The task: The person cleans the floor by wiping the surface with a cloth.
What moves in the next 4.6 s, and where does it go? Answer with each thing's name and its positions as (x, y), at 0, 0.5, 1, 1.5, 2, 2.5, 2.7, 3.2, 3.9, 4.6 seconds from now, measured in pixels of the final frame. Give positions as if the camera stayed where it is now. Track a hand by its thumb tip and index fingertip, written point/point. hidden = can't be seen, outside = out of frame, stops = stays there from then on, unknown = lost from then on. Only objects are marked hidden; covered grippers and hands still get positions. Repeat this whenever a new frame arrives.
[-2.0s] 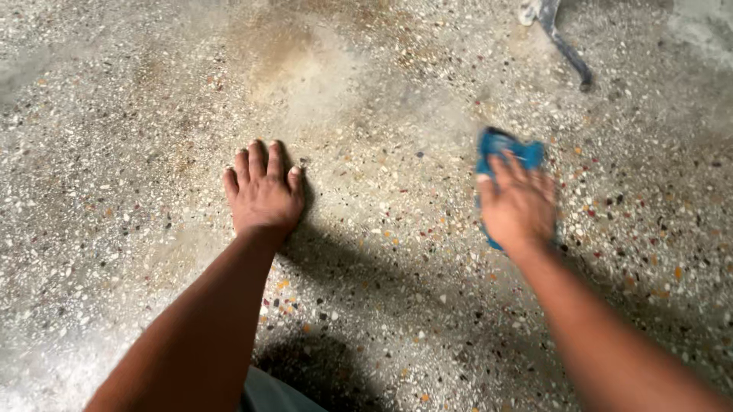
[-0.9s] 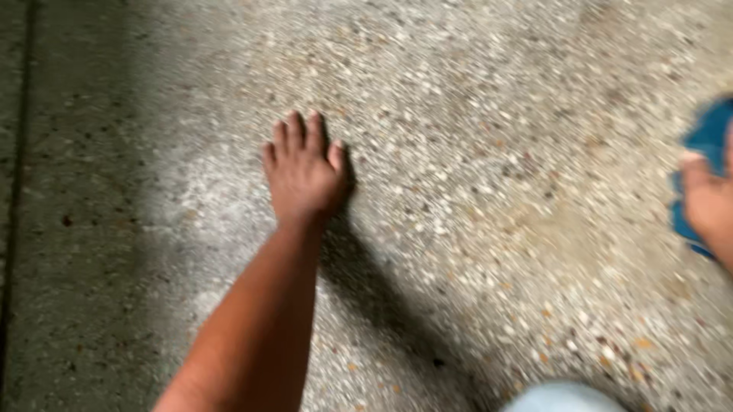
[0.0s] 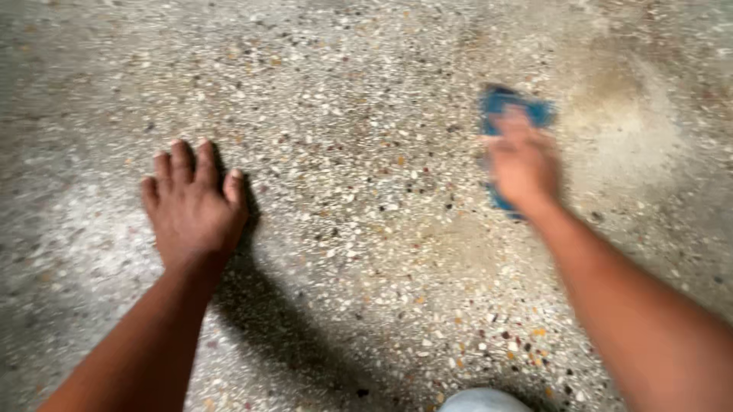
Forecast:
blue cloth: (514, 147) (360, 191) (551, 138) (371, 179) (526, 116) (564, 178) (391, 179) (512, 124) (358, 175) (598, 170)
right hand: (488, 145)/(493, 119) (337, 216)/(335, 174) (517, 127)/(532, 105) (359, 201)/(358, 167) (494, 112)/(502, 88) (526, 164)/(557, 143) (373, 192)/(386, 153) (482, 126)/(493, 103) (327, 199)/(324, 153) (565, 156)/(589, 137)

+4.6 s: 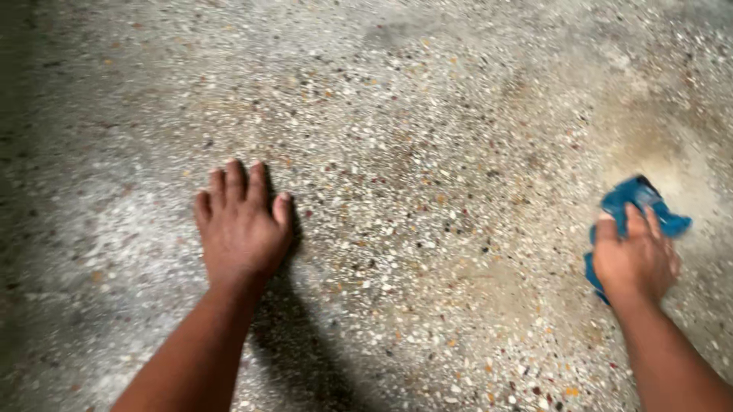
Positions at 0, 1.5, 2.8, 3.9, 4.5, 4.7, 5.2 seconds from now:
blue cloth: (631, 235) (484, 245) (308, 213) (250, 194) (490, 243) (352, 182) (390, 260)
left hand: (282, 194)/(253, 161) (508, 242)/(519, 196) (327, 195)/(310, 169) (273, 167)/(252, 132) (507, 221)/(505, 188) (376, 162)/(355, 143) (407, 244)/(395, 221)
right hand: (597, 217)/(622, 201) (510, 290)/(532, 232) (512, 284)/(548, 223) (513, 287)/(547, 224) (516, 287)/(548, 226) stops

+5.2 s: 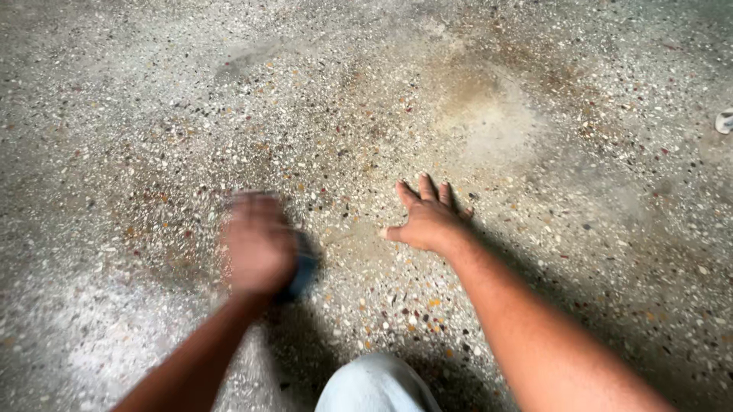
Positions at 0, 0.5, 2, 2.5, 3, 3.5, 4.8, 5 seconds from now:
blue cloth: (276, 252) (337, 225) (300, 190) (305, 181) (384, 241) (381, 245) (377, 225) (276, 276)
left hand: (283, 233)/(274, 218) (351, 203)/(344, 170) (312, 164)/(297, 139) (316, 156)/(296, 133) (399, 220)/(378, 184) (196, 224)/(182, 204) (177, 229)/(156, 207) (178, 230)/(157, 208)
right hand: (384, 236)/(402, 181) (404, 239)/(402, 189) (408, 241)/(406, 189) (407, 240)/(405, 187) (413, 243)/(426, 198) (363, 255)/(375, 197) (333, 240)/(345, 201) (253, 314)/(231, 280)

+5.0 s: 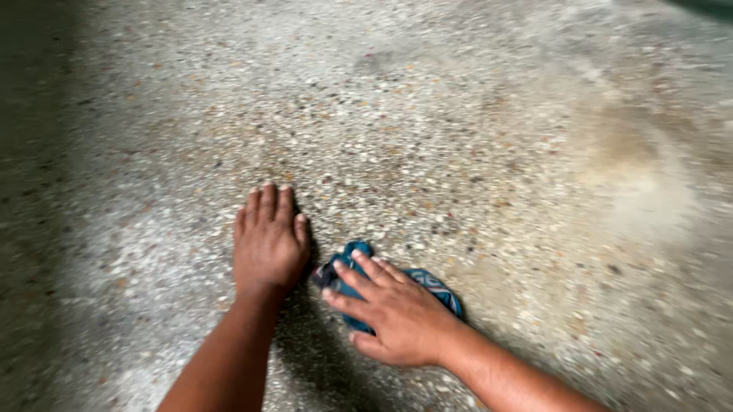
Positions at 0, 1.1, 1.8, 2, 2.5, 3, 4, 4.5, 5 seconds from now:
blue cloth: (384, 292) (461, 282) (563, 212) (588, 257) (385, 236) (569, 195) (421, 195) (577, 217) (422, 263)
right hand: (355, 326)/(336, 281) (425, 308)/(426, 259) (531, 199)/(540, 175) (548, 244)/(572, 221) (353, 260)/(345, 224) (533, 185)/(546, 161) (387, 204)/(386, 175) (541, 206)/(556, 182) (391, 289)/(385, 250)

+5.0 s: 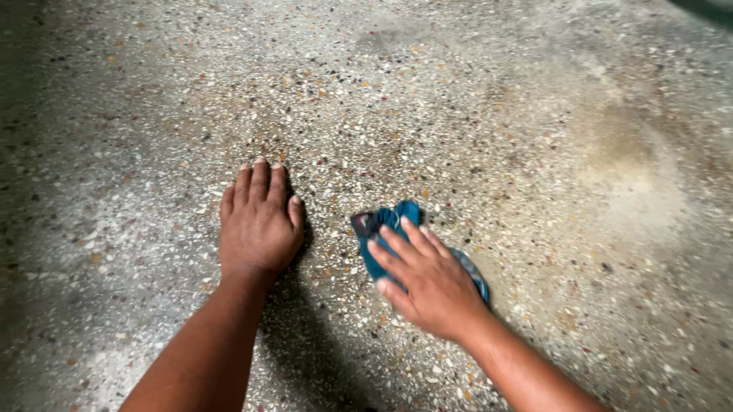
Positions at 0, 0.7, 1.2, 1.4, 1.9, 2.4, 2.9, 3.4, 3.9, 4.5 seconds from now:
blue cloth: (416, 254) (554, 200) (471, 270) (398, 253) (523, 174) (537, 249) (432, 200) (568, 200) (468, 268) (491, 166)
right hand: (383, 279)/(378, 238) (520, 187)/(534, 164) (438, 278)/(446, 237) (371, 283)/(360, 243) (487, 168)/(498, 144) (496, 243)/(516, 215) (396, 207)/(397, 176) (535, 187)/(550, 167) (430, 274)/(439, 235) (457, 165)/(465, 139)

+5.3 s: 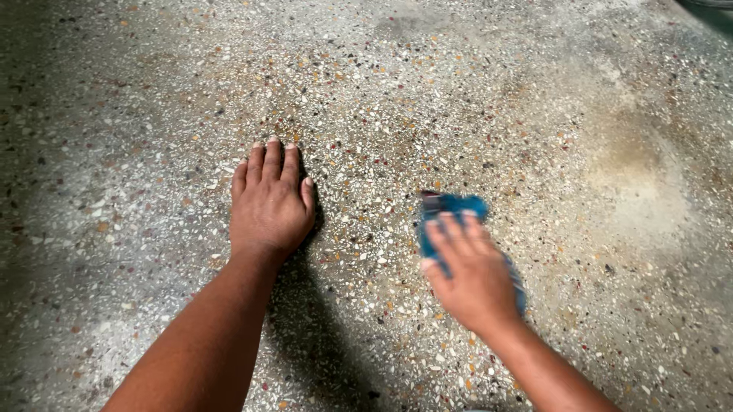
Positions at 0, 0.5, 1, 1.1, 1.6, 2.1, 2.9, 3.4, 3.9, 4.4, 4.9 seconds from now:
blue cloth: (466, 250) (461, 167) (611, 227) (609, 236) (482, 210) (457, 206) (517, 200) (517, 200) (416, 209) (483, 195) (460, 201)
right hand: (430, 256)/(442, 219) (428, 169)/(434, 142) (583, 204)/(609, 196) (581, 211)/(609, 202) (441, 206)/(467, 178) (422, 202)/(436, 176) (483, 188)/(503, 168) (482, 188)/(504, 168) (375, 218)/(386, 182) (449, 184)/(467, 164) (424, 206)/(433, 175)

